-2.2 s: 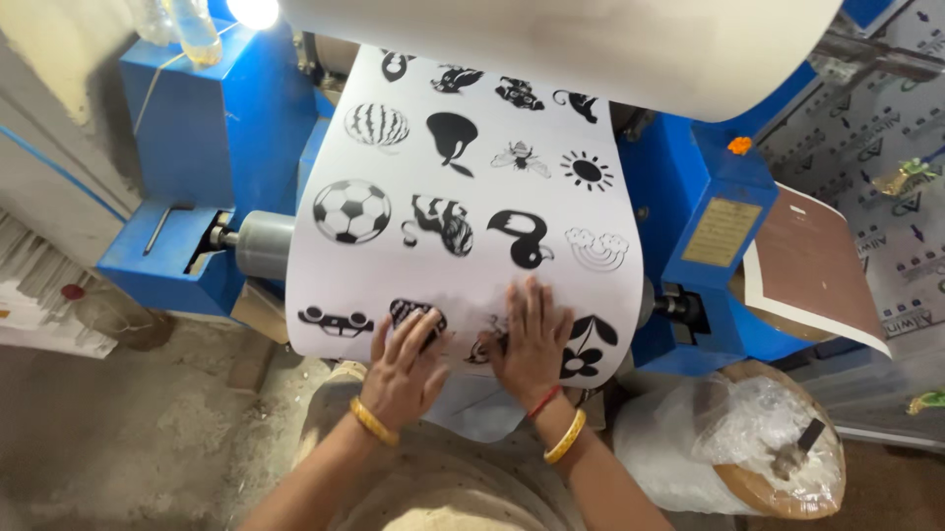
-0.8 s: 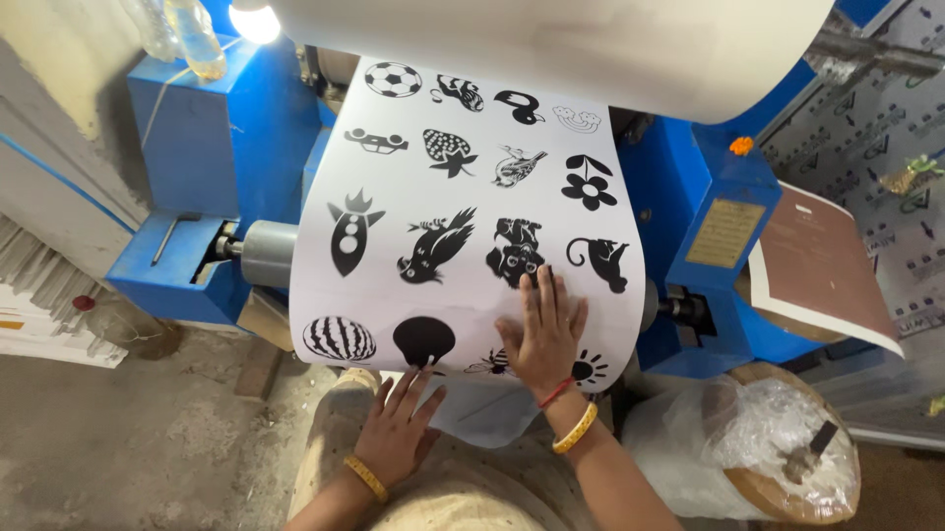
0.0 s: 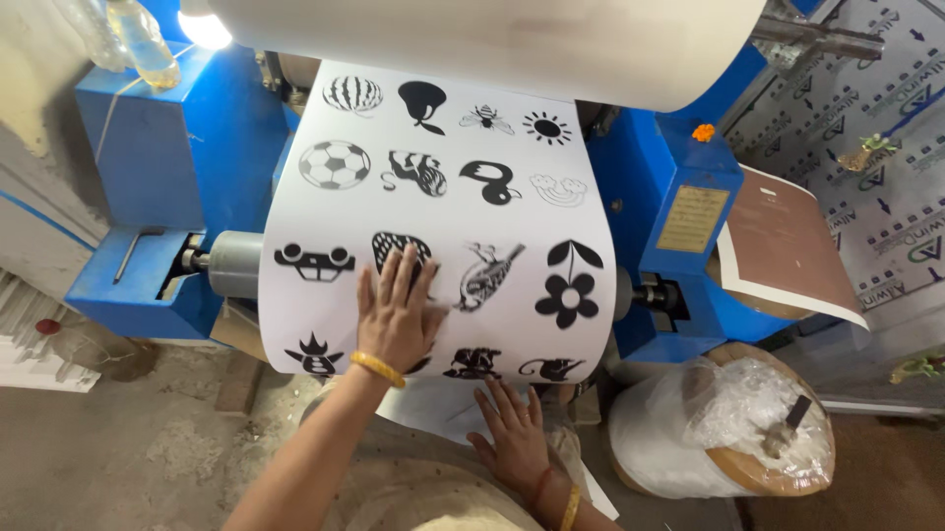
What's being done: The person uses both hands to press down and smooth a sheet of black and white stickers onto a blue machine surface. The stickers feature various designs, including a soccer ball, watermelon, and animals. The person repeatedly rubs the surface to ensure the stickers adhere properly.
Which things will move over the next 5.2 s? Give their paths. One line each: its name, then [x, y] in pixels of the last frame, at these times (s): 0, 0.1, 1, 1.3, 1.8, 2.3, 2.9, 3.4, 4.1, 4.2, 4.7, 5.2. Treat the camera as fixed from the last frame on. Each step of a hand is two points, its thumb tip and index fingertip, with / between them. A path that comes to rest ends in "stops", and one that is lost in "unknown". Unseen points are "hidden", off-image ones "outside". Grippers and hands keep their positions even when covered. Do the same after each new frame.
left hand: [445, 304]/[430, 258] [441, 334]/[429, 288] [428, 384]/[430, 349] [436, 298]/[422, 256] [421, 368]/[421, 325] [411, 429]/[418, 386] [438, 277]/[422, 230] [429, 352]/[416, 310] [500, 435]/[517, 392] [528, 444]/[555, 405] [527, 478]/[577, 442] [482, 353]/[499, 306]
right hand: [470, 431]/[479, 387] [475, 408]/[485, 364] [475, 363]/[497, 319] [479, 409]/[487, 367] [484, 367]/[500, 323] [481, 282]/[503, 238] [472, 400]/[491, 354] [484, 353]/[501, 306] [464, 316]/[487, 273] [460, 334]/[481, 288] [456, 386]/[454, 344] [435, 300]/[442, 248]

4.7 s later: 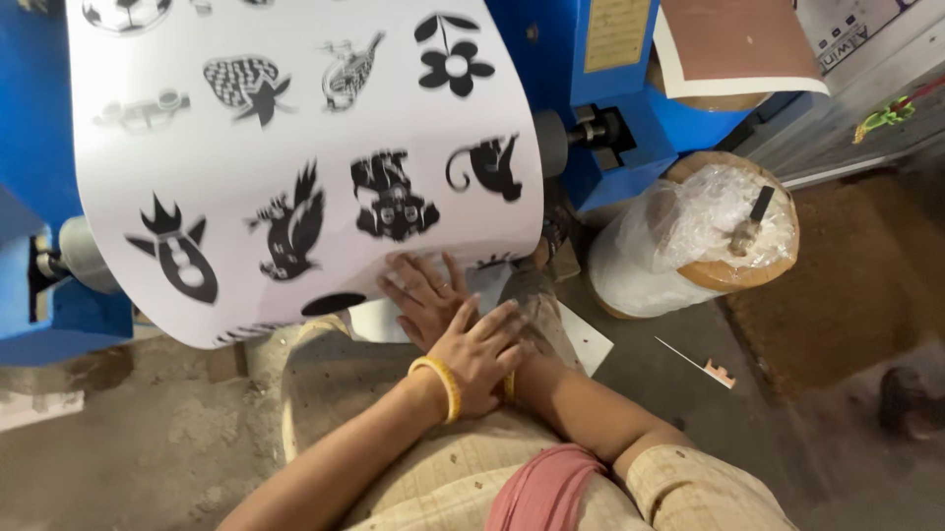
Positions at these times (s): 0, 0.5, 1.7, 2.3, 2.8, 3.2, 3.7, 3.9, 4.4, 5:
left hand: [499, 391]/[541, 340] [404, 292]/[403, 233] [346, 334]/[300, 282] [360, 377]/[332, 334] [362, 366]/[336, 323] [364, 375]/[340, 333] [330, 290]/[295, 246] [333, 212]/[294, 161] [354, 253]/[305, 199] [388, 365]/[367, 310]
right hand: [402, 320]/[382, 279] [335, 242]/[317, 176] [380, 240]/[383, 170] [390, 222]/[395, 157] [403, 212]/[407, 152] [385, 181]/[397, 126] [400, 275]/[422, 214] [414, 336]/[424, 279] [421, 377]/[409, 355] [336, 163]/[346, 88]

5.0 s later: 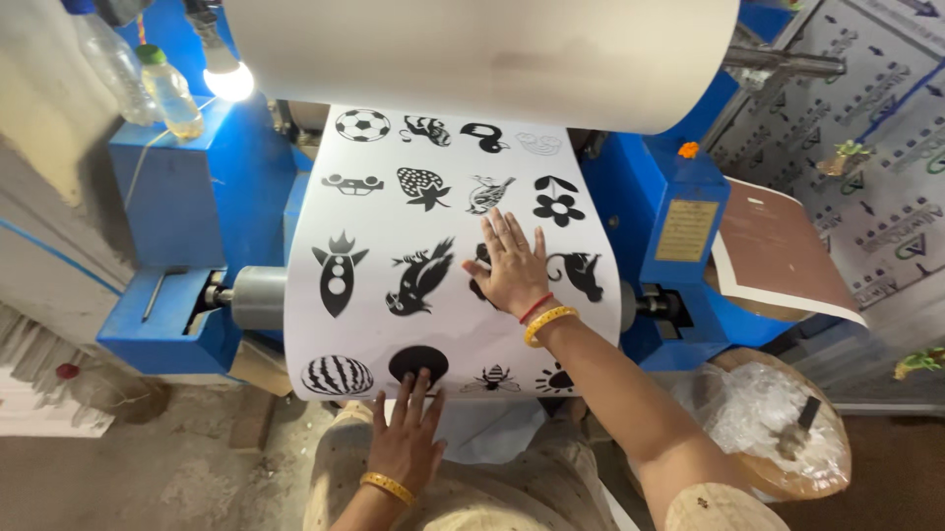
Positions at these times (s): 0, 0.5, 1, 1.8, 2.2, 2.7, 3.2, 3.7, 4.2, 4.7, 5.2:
white sheet roll printed with black pictures: [452, 265] [456, 273] [451, 271] [448, 267] [449, 254] [447, 277] [437, 267] [431, 277] [448, 255] [452, 262] [454, 277]
left hand: [443, 445]/[441, 388] [448, 422]/[447, 393] [464, 274]/[445, 232] [444, 407]/[444, 354] [435, 452]/[437, 411] [441, 367]/[437, 343] [454, 295]/[434, 254] [439, 387]/[441, 338] [438, 438]/[442, 398] [456, 312]/[442, 268] [453, 356]/[447, 306]
right hand: [464, 266]/[485, 221] [463, 350]/[493, 297] [479, 437]/[485, 386] [475, 283]/[492, 240] [472, 265]/[492, 224] [470, 380]/[488, 326] [475, 462]/[475, 411] [501, 353]/[500, 320] [476, 324]/[495, 275] [477, 405]/[481, 361] [485, 343]/[498, 299]

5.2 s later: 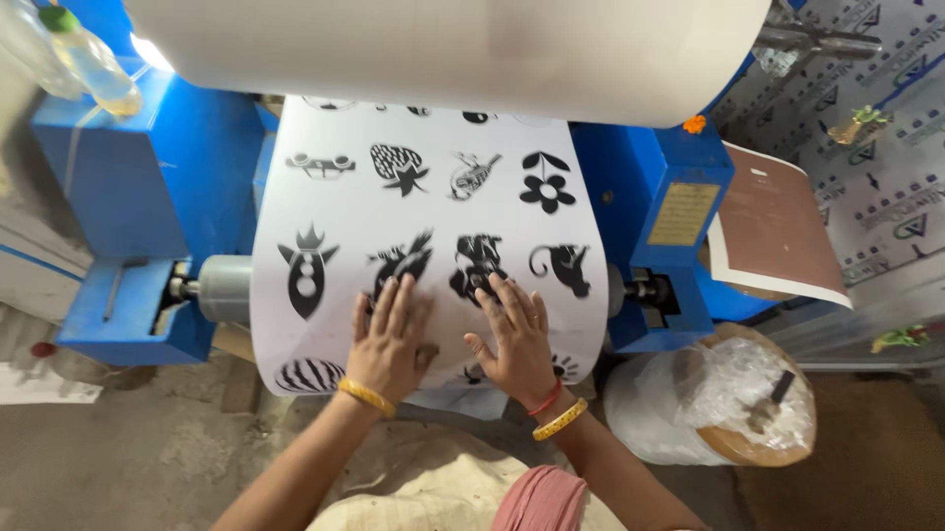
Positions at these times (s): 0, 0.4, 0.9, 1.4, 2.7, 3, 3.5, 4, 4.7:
left hand: [433, 347]/[425, 294] [416, 410]/[423, 369] [427, 303]/[409, 256] [424, 358]/[415, 307] [427, 354]/[415, 301] [411, 407]/[414, 360] [425, 336]/[414, 290] [421, 373]/[422, 322] [432, 327]/[421, 278]
right hand: [467, 337]/[481, 290] [453, 325]/[476, 271] [470, 404]/[475, 362] [477, 351]/[489, 306] [463, 359]/[471, 314] [449, 330]/[463, 281] [458, 400]/[462, 355] [471, 364]/[479, 316] [466, 388]/[473, 344]

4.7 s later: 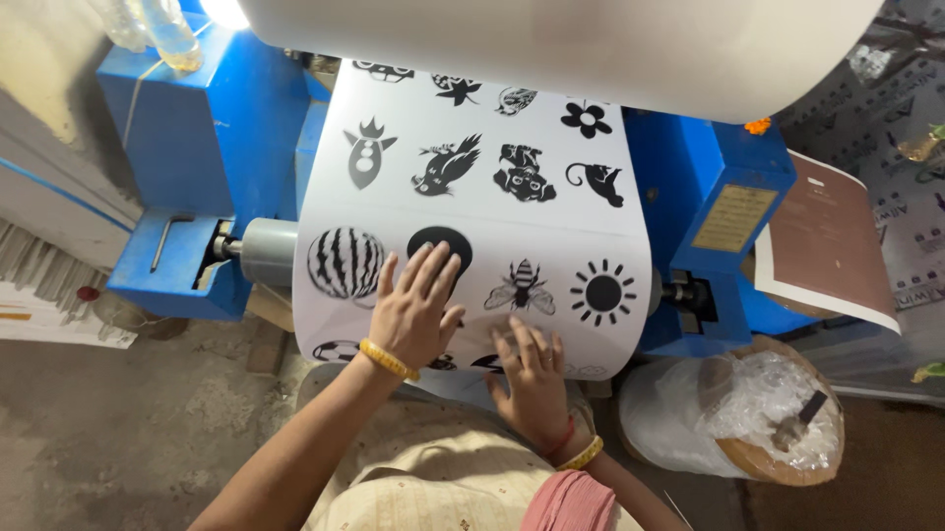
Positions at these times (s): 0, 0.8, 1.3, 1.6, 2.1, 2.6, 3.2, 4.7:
left hand: [459, 308]/[453, 258] [441, 382]/[449, 339] [465, 323]/[462, 277] [484, 276]/[466, 220] [453, 352]/[460, 299] [445, 372]/[446, 337] [473, 277]/[455, 222] [482, 304]/[466, 247]
right hand: [486, 373]/[497, 329] [499, 331]/[514, 285] [499, 375]/[507, 336] [502, 375]/[508, 337] [512, 300]/[532, 253] [500, 324]/[522, 275] [508, 383]/[519, 343] [520, 366]/[535, 327]

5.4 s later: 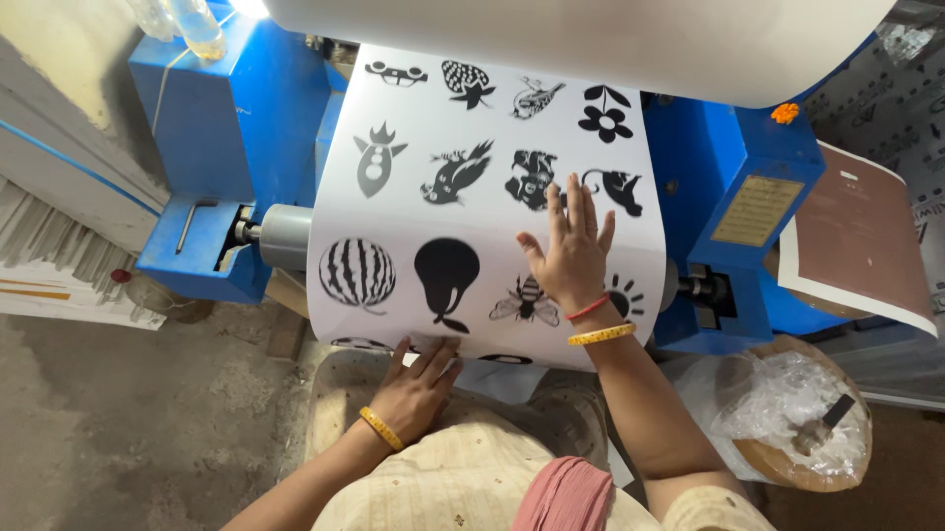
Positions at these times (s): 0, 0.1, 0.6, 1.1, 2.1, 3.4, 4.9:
left hand: [446, 391]/[458, 358] [446, 389]/[458, 360] [490, 282]/[478, 229] [481, 330]/[475, 275] [487, 284]/[474, 228] [454, 360]/[462, 331] [447, 379]/[457, 348]
right hand: [518, 238]/[551, 191] [513, 251]/[546, 203] [510, 366]/[537, 311] [531, 338]/[557, 292] [525, 375]/[544, 331] [505, 342]/[533, 288] [499, 344]/[525, 290]

